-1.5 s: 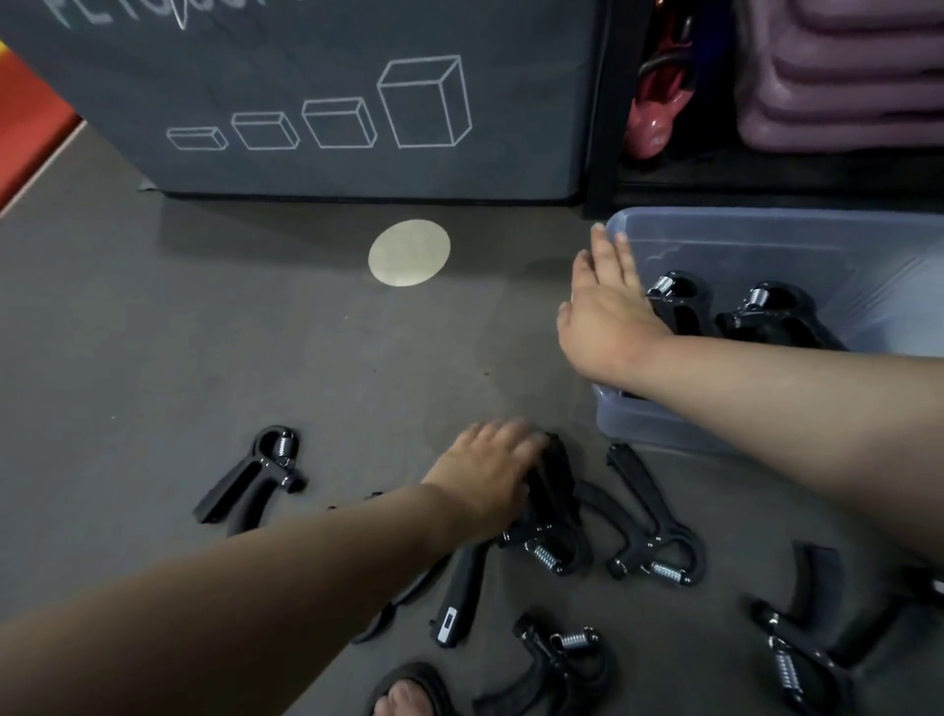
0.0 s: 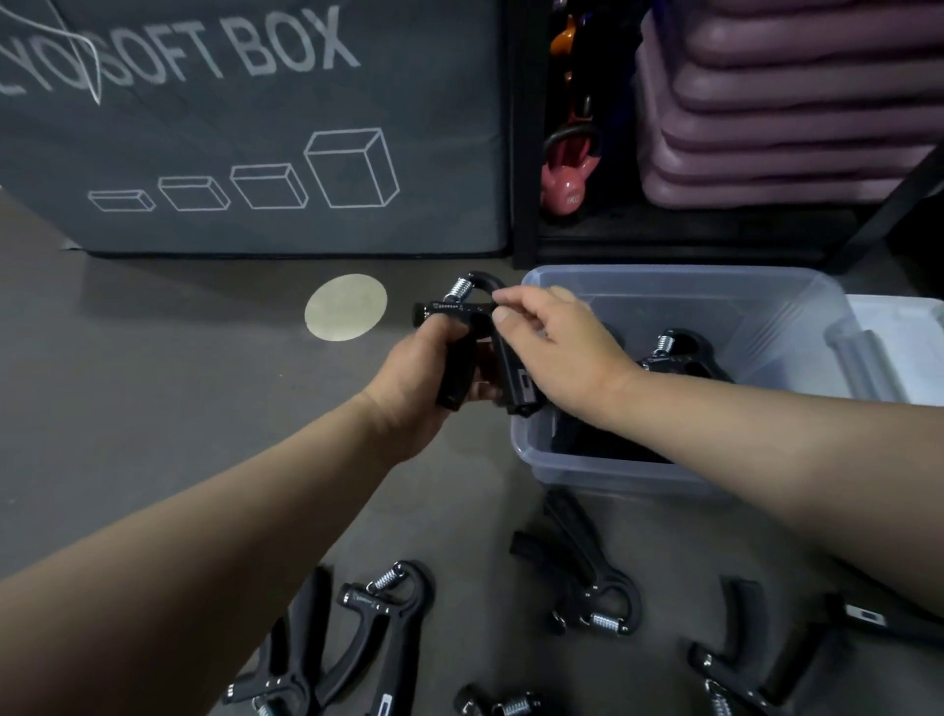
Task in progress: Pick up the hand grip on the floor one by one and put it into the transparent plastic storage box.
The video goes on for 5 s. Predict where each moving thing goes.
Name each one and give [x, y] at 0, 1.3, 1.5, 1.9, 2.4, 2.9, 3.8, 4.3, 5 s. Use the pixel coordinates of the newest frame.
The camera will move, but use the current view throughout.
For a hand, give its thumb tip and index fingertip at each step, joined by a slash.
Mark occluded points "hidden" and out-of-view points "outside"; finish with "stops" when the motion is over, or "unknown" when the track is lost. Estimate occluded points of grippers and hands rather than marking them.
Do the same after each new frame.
black hand grip: [484, 337] [594, 376] [595, 374] [583, 377] [608, 366] stops
black hand grip: [187, 534] [187, 534] [187, 534] [187, 534] [187, 534] [187, 534] [252, 550] [323, 444] [444, 353]
left hand: [463, 330]/[502, 327] [525, 364]/[531, 305] [526, 364]/[530, 306] [527, 365]/[530, 305] [505, 382]/[494, 336] [388, 455]/[376, 426] [255, 550]/[237, 533] [340, 413]/[354, 428] [450, 336]/[476, 349]
right hand: [498, 310]/[493, 291] [614, 362]/[618, 341] [626, 369]/[626, 362] [582, 353]/[591, 302] [493, 336]/[506, 296] [503, 360]/[503, 292] [500, 359]/[502, 297] [496, 356]/[501, 296] [503, 344]/[493, 308]

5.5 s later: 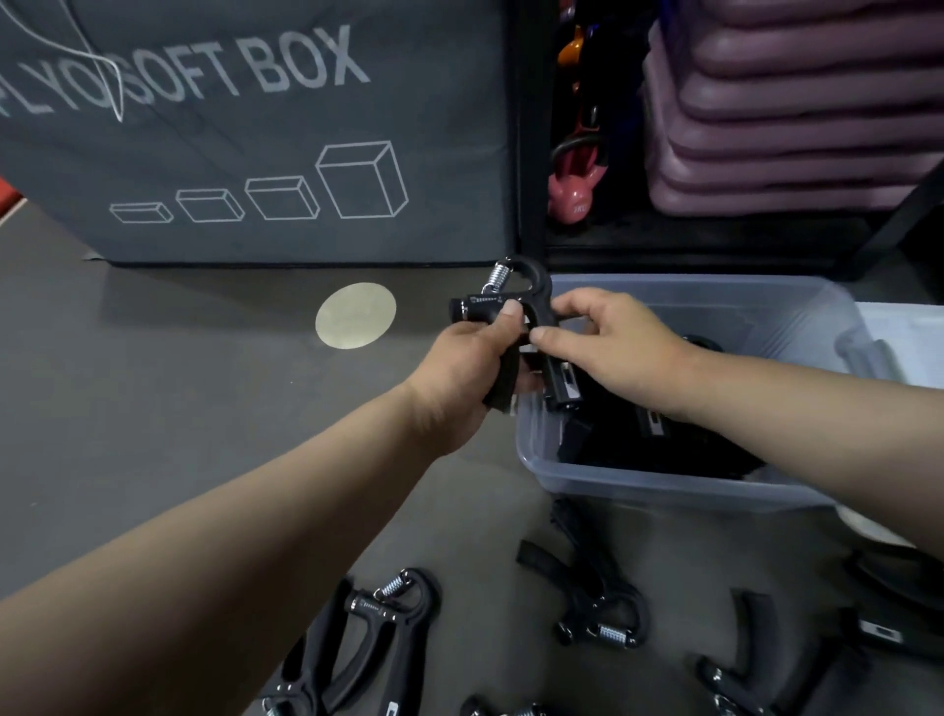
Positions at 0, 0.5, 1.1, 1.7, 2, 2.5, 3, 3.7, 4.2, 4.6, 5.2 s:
black hand grip: [519, 328] [651, 321] [713, 386] [705, 386] [701, 385] [699, 384] [707, 377] stops
black hand grip: [299, 672] [299, 672] [299, 672] [299, 672] [299, 672] [299, 672] [299, 672] [299, 672] [275, 690] [349, 528] [358, 519]
left hand: [518, 308]/[547, 334] [617, 360]/[625, 349] [613, 401]/[622, 365] [610, 401]/[622, 364] [610, 403]/[622, 362] [609, 403]/[621, 363] [569, 420]/[569, 365] [398, 529]/[387, 496] [329, 620]/[282, 594] [365, 538]/[330, 489] [386, 560]/[344, 496]
right hand: [529, 332]/[530, 331] [657, 320]/[676, 337] [736, 376]/[759, 398] [723, 374]/[741, 385] [723, 376]/[739, 383] [709, 354]/[728, 401] [585, 387]/[595, 336] [489, 388]/[505, 330] stops

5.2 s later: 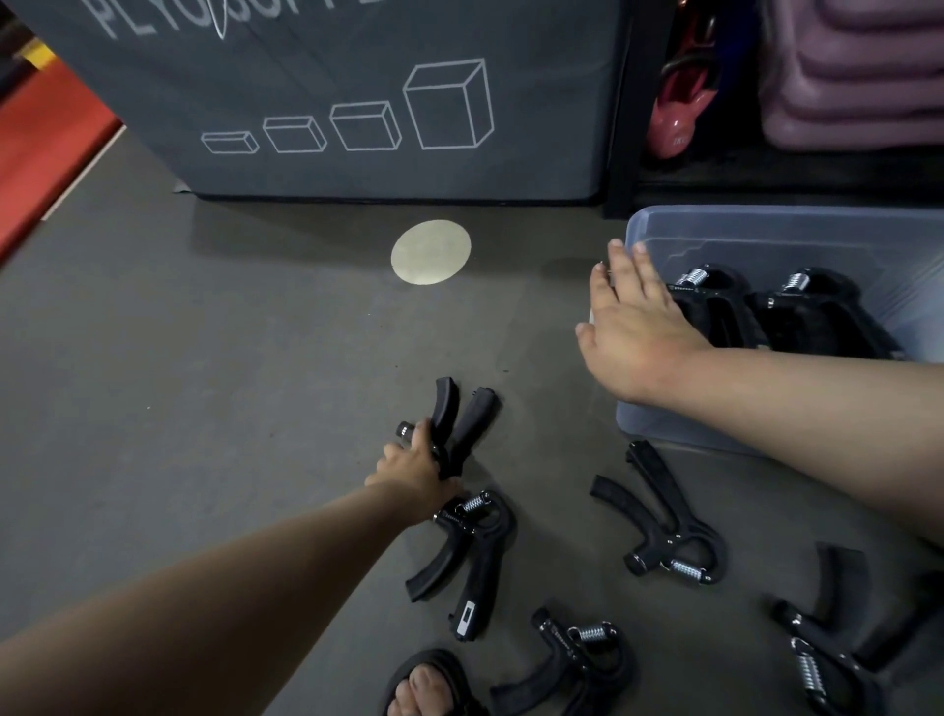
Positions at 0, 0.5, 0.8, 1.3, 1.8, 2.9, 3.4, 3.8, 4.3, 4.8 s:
black hand grip: [447, 435] [456, 449] [464, 449] [454, 452] [518, 324] [916, 230] outside [886, 353] [894, 389] [870, 405]
left hand: [463, 480]/[422, 420] [473, 452]/[423, 440] [439, 441]/[473, 387] [441, 425]/[481, 398] [515, 321]/[529, 353] [796, 290]/[806, 286] [732, 326]/[728, 282] [731, 324]/[729, 274] [731, 326]/[726, 272] [726, 323]/[723, 269]
right hand: [585, 315]/[604, 258] [593, 305]/[603, 253] [597, 308]/[605, 253] [598, 309]/[606, 254] [599, 308]/[600, 255] [892, 253]/[888, 244] outside/[930, 355] [905, 376]/[876, 380] [851, 354]/[844, 367] [830, 290]/[813, 329]

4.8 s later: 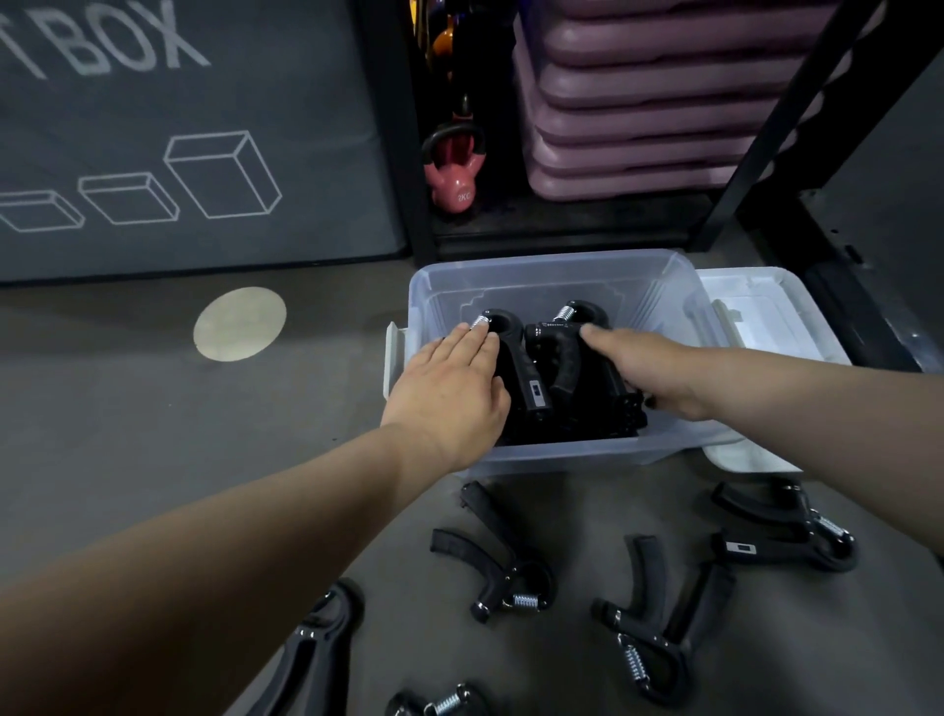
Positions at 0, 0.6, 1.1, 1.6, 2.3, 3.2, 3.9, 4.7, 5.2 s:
black hand grip: [317, 645] [317, 645] [317, 645] [317, 645] [324, 656] [315, 534] [346, 416] [600, 250] [621, 327]
left hand: [499, 369]/[493, 318] [499, 371]/[493, 320] [471, 382]/[472, 336] [421, 431]/[402, 374] [340, 651]/[290, 613] [292, 517]/[326, 525] [308, 364]/[368, 392] [535, 331]/[532, 304] [535, 371]/[531, 327]
right hand: [578, 324]/[584, 354] [594, 338]/[595, 348] [517, 371]/[530, 321] [417, 389]/[422, 333] [405, 393]/[415, 330] [408, 395]/[415, 331] [412, 398]/[407, 338] [602, 256]/[599, 272] unknown

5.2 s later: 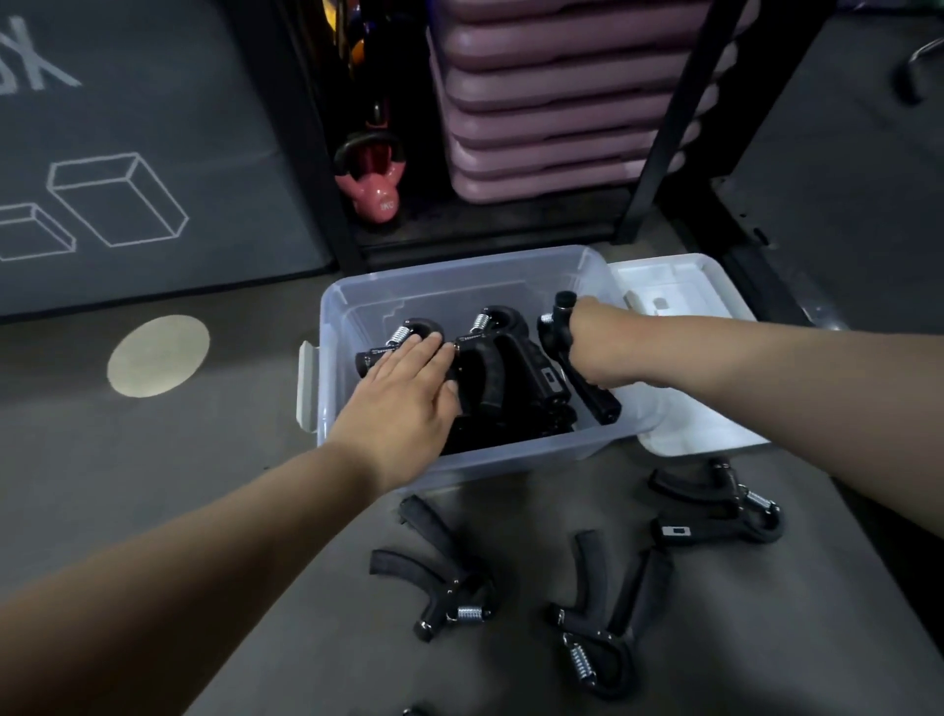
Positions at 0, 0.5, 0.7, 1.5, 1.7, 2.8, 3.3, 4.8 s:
black hand grip: [535, 329] [563, 378] [562, 377] [569, 390] [569, 391] [560, 383] hidden [566, 389]
black hand grip: [720, 509] [720, 509] [720, 509] [720, 509] [720, 509] [720, 509] hidden [696, 507]
left hand: [451, 379]/[448, 334] [449, 376]/[450, 331] [450, 375]/[450, 332] [449, 376]/[448, 333] [449, 374]/[447, 332] [458, 383]/[457, 336] [585, 396]/[581, 339] [375, 377]/[360, 332]

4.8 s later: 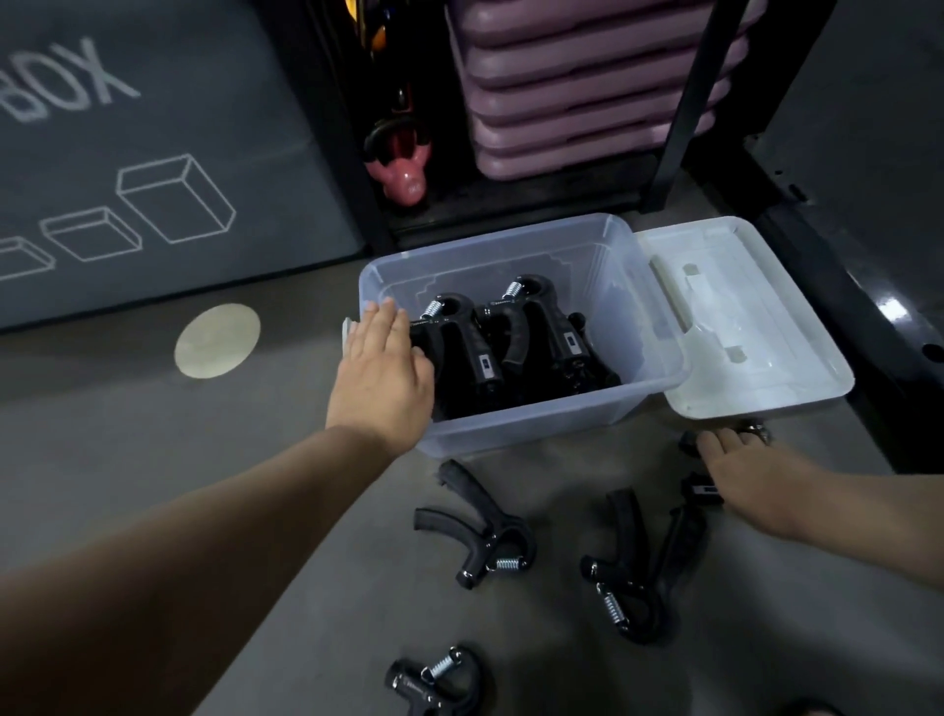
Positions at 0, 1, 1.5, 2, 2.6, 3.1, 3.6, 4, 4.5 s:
black hand grip: [726, 465] [687, 500] [631, 490] [505, 385] [465, 311] [437, 319] [451, 327] stops
left hand: [411, 347]/[395, 306] [411, 349]/[395, 309] [411, 347]/[396, 307] [419, 372]/[427, 295] [457, 333]/[425, 336] [457, 343]/[421, 337] [427, 319]/[429, 325] [443, 343]/[426, 304] [446, 344]/[428, 324]
right hand: [723, 487]/[700, 438] [668, 511]/[665, 427] [607, 500]/[642, 480] [491, 360]/[537, 382] [565, 265]/[539, 311] [554, 325]/[552, 307] [546, 327]/[545, 299] stops

